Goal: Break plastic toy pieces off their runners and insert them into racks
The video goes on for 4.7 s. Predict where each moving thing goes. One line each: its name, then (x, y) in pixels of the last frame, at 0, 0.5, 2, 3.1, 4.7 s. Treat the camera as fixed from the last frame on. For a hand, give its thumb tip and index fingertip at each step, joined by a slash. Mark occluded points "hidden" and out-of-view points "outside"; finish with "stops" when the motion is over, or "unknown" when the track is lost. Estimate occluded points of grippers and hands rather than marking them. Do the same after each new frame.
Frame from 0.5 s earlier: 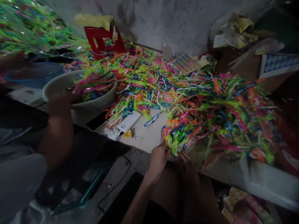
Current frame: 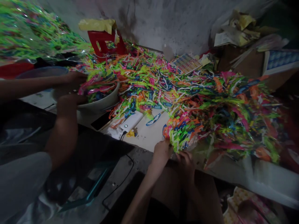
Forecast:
left hand: (172, 146)/(172, 146) (173, 148)/(176, 149) (173, 152)/(172, 147) (167, 142)/(160, 144) (163, 123)/(158, 129)
right hand: (178, 155)/(177, 153) (179, 156)/(179, 153) (179, 155)/(179, 153) (194, 147)/(189, 142) (189, 127)/(186, 125)

